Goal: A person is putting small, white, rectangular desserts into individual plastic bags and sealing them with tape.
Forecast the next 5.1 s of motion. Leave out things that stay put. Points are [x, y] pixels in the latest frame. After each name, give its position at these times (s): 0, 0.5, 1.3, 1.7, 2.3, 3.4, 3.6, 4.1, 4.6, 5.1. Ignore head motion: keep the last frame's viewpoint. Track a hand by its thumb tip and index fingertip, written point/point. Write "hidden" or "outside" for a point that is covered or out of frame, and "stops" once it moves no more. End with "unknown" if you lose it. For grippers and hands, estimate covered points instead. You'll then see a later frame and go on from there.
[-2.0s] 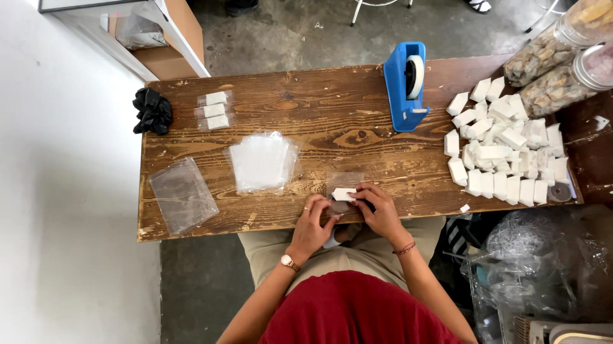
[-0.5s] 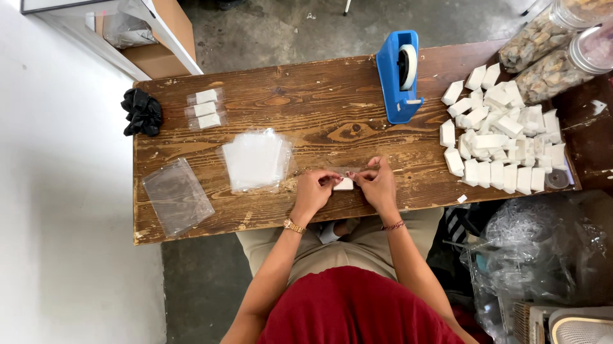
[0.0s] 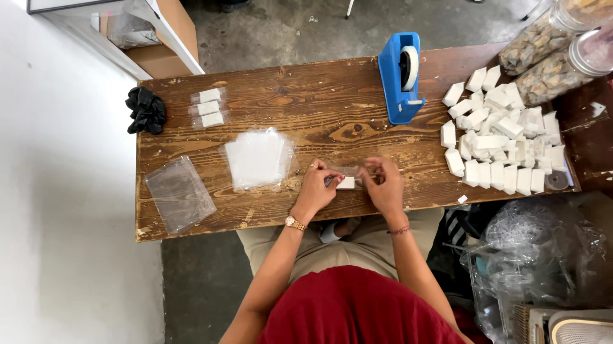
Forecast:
white rectangular dessert: [345, 183] [346, 186] [340, 212] [340, 225] [341, 182] stops
small clear plastic bag: [345, 177] [346, 182] [337, 207] [334, 222] [343, 181] [341, 179] stops
piece of clear tape: hidden hidden hidden hidden hidden hidden hidden [410, 100] [410, 126] [407, 133]
left hand: [341, 178]/[340, 175] [342, 183]/[339, 179] [326, 202]/[339, 215] [337, 212]/[337, 216] [343, 178]/[341, 172] [332, 188]/[337, 179] [334, 189]/[336, 181] stops
right hand: [364, 170]/[371, 163] [348, 195]/[349, 179] [343, 218]/[345, 204] [340, 234]/[343, 215] [342, 190]/[359, 164] [351, 182]/[352, 176] [407, 125]/[408, 116] [412, 98]/[414, 100] [412, 127]/[411, 130] [410, 136]/[406, 137]

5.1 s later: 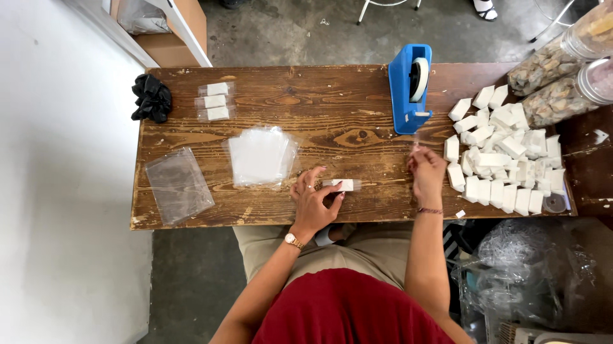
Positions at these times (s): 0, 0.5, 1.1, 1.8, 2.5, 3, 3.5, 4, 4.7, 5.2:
piece of clear tape: [416, 143] [340, 184] [345, 186] hidden hidden hidden hidden hidden hidden hidden
left hand: [341, 195]/[340, 188] [342, 199]/[338, 189] [340, 190]/[339, 192] [337, 188]/[339, 194] [336, 186]/[329, 201] [338, 188]/[333, 198] [338, 186]/[333, 199] [337, 183]/[335, 197] [337, 187]/[334, 190] [339, 186]/[336, 191]
right hand: [418, 146]/[415, 147] [337, 180]/[343, 195] [349, 189]/[352, 192] [369, 177]/[377, 178] [355, 190]/[357, 193] [353, 188]/[357, 193] [354, 189]/[359, 192] [354, 190]/[360, 195] [350, 190]/[356, 195] [364, 179]/[374, 185]

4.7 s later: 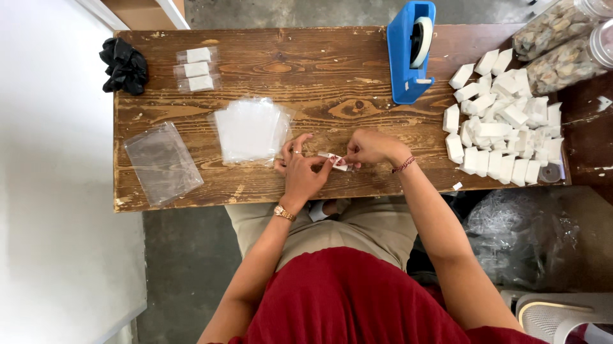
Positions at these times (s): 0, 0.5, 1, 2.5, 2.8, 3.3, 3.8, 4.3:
white rectangular dessert: [337, 162] [338, 162] [338, 162] [339, 163] [339, 162] [335, 160] [329, 154] [212, 102]
small clear plastic bag: [335, 161] [337, 162] [337, 161] [336, 162] [336, 160] [336, 160] [330, 154] [212, 102]
left hand: [331, 160]/[328, 163] [333, 159]/[330, 165] [339, 159]/[329, 166] [310, 154]/[301, 150] [307, 153]/[309, 146] [334, 169]/[332, 153] [327, 162]/[319, 151] [213, 111]/[203, 99]
right hand: [345, 163]/[351, 168] [358, 151]/[369, 158] [351, 159]/[365, 152] [352, 162]/[366, 154] [352, 162]/[365, 154] [364, 159]/[365, 155] [366, 160]/[367, 157] [363, 164]/[363, 160]

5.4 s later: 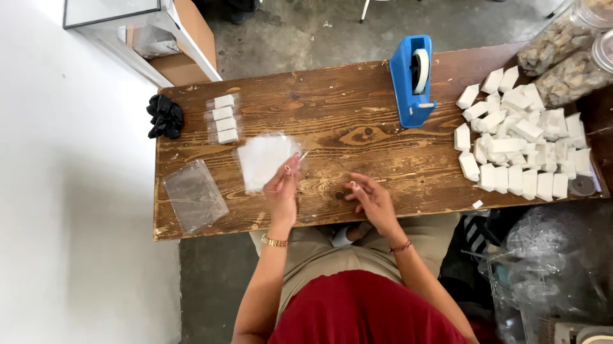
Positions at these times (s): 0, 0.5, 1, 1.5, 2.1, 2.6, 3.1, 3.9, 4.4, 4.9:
small clear plastic bag: [296, 161] [336, 186] [335, 187] [333, 199] [336, 192] stops
white rectangular dessert: [469, 166] [469, 166] [469, 166] [465, 164] [405, 167] [387, 159] [384, 163] [397, 163] [383, 172] [348, 181]
left hand: [297, 167]/[299, 158] [326, 183]/[325, 172] [343, 209]/[337, 191] [336, 222]/[339, 218] [337, 210]/[338, 206] stops
right hand: [358, 185]/[355, 175] [340, 184]/[344, 177] [343, 177]/[346, 171] [456, 176]/[477, 162] [407, 175]/[439, 166] [393, 167]/[401, 158] [399, 166]/[419, 154] [405, 164]/[394, 151] [401, 164]/[386, 159] [355, 187]/[358, 171]

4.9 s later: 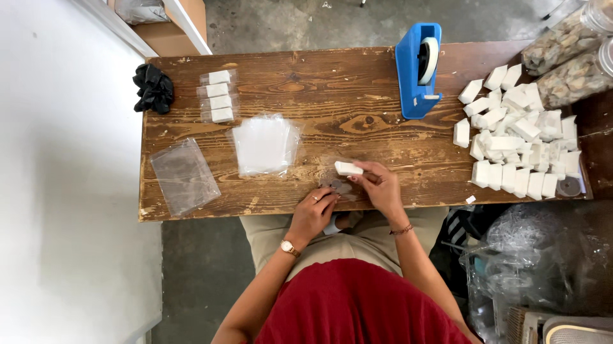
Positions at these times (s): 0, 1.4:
left hand: [338, 199]/[338, 195] [338, 177]/[338, 162]

